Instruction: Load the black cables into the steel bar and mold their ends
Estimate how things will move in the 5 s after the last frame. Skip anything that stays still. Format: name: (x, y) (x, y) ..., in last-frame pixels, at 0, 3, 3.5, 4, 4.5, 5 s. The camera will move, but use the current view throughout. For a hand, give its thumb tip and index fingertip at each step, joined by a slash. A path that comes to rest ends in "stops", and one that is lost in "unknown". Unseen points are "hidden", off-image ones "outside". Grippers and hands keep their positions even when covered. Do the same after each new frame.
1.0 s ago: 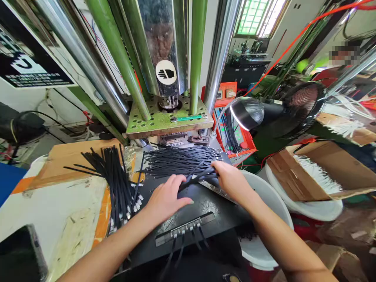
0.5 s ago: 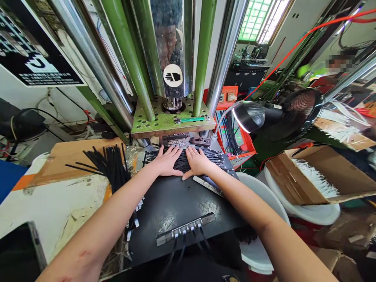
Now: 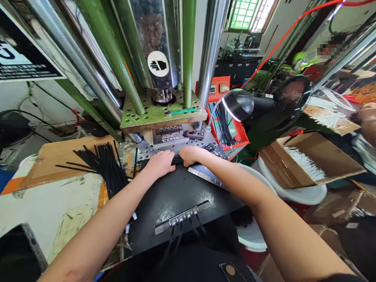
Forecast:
slotted steel bar: (182, 217) (171, 138) (170, 136) hidden hidden hidden
set of four black cables: (184, 233) (176, 164) stops
right hand: (185, 165)/(182, 158) (183, 127)/(179, 123) (177, 134)/(171, 129) (227, 211)/(224, 213) unknown

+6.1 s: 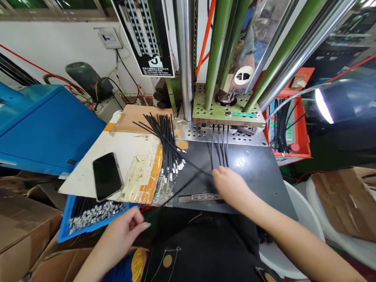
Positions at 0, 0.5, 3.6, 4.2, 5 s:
slotted steel bar: (201, 197) (201, 197) (210, 196) (219, 196) (219, 196)
set of four black cables: hidden hidden (208, 217) (223, 212) (223, 212)
left hand: (147, 221)/(142, 224) (154, 170)/(153, 171) (196, 198)/(195, 200) (183, 165)/(188, 163) (183, 172)/(192, 160)
right hand: (219, 178)/(214, 179) (239, 203)/(231, 205) (226, 197)/(221, 190) (233, 182)/(231, 184) (213, 179)/(209, 172)

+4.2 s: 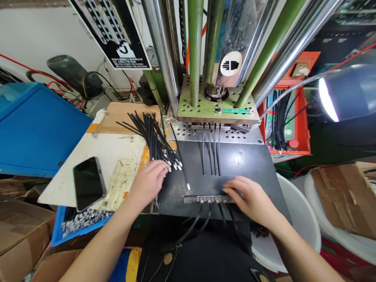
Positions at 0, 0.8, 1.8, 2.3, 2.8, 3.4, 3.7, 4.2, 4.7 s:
slotted steel bar: hidden hidden (212, 122) (225, 149) (243, 173) stops
slotted steel bar: (209, 199) (209, 199) (209, 199) (209, 199) (209, 199) (209, 199) (211, 202) (211, 119) (211, 119)
set of four black cables: (211, 150) (211, 150) (211, 150) (222, 179) (220, 194) (226, 153) (228, 143) stops
set of four black cables: (211, 222) (211, 222) (211, 222) (211, 222) (211, 222) (211, 222) (211, 218) (208, 153) (208, 150)
black plastic sprue: hidden hidden hidden (233, 148) (352, 199) hidden hidden hidden hidden
left hand: (168, 171)/(174, 167) (169, 177)/(180, 163) unknown
right hand: (222, 189)/(220, 190) (202, 183)/(198, 176) (227, 103)/(225, 96) (246, 161)/(238, 155) (342, 186)/(330, 166) (254, 156)/(242, 146) (237, 188)/(231, 172) (231, 118)/(226, 112) (218, 115)/(219, 110)

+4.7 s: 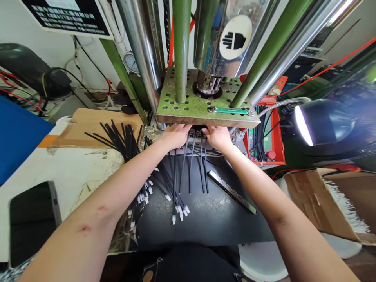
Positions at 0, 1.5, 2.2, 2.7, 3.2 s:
slotted steel bar: (232, 192) (232, 192) (208, 221) (195, 222) (195, 222)
left hand: (186, 132)/(192, 124) (147, 246)/(148, 249) (150, 216)/(146, 223) (105, 263)/(106, 248) (180, 227)/(180, 227)
right hand: (205, 129)/(205, 123) (241, 242)/(242, 249) (219, 229)/(216, 221) (224, 200)/(218, 197) (219, 235)/(213, 240)

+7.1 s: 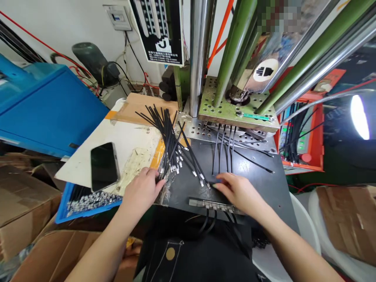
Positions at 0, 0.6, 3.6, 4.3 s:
set of four black cables: (247, 147) (247, 147) (247, 147) (234, 146)
set of four black cables: (223, 150) (223, 150) hidden (239, 150)
left hand: (163, 178)/(158, 178) (196, 176)/(200, 174) (245, 214)/(240, 206) (218, 157)/(223, 146)
right hand: (218, 186)/(218, 182) (214, 179)/(205, 169) (232, 175)/(229, 164) (253, 166)/(253, 153)

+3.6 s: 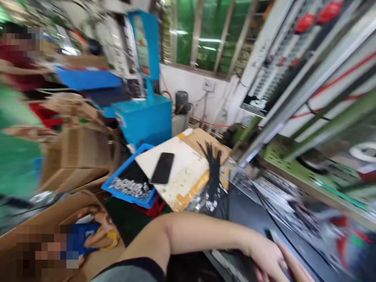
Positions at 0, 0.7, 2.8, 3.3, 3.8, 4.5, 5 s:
set of four black cables: (282, 223) (277, 217) (303, 236) stops
set of four black cables: hidden (290, 225) (308, 246) stops
black cable with white connector: hidden hidden (217, 204) (217, 204) (217, 204) (218, 206) (214, 225)
black cable with white connector: hidden hidden hidden (221, 204) (221, 204) (225, 203) (233, 222)
left hand: outside (264, 217)/(271, 209) (238, 232)/(246, 227) unknown
right hand: (276, 249)/(276, 232) (307, 257)/(308, 239) outside unknown

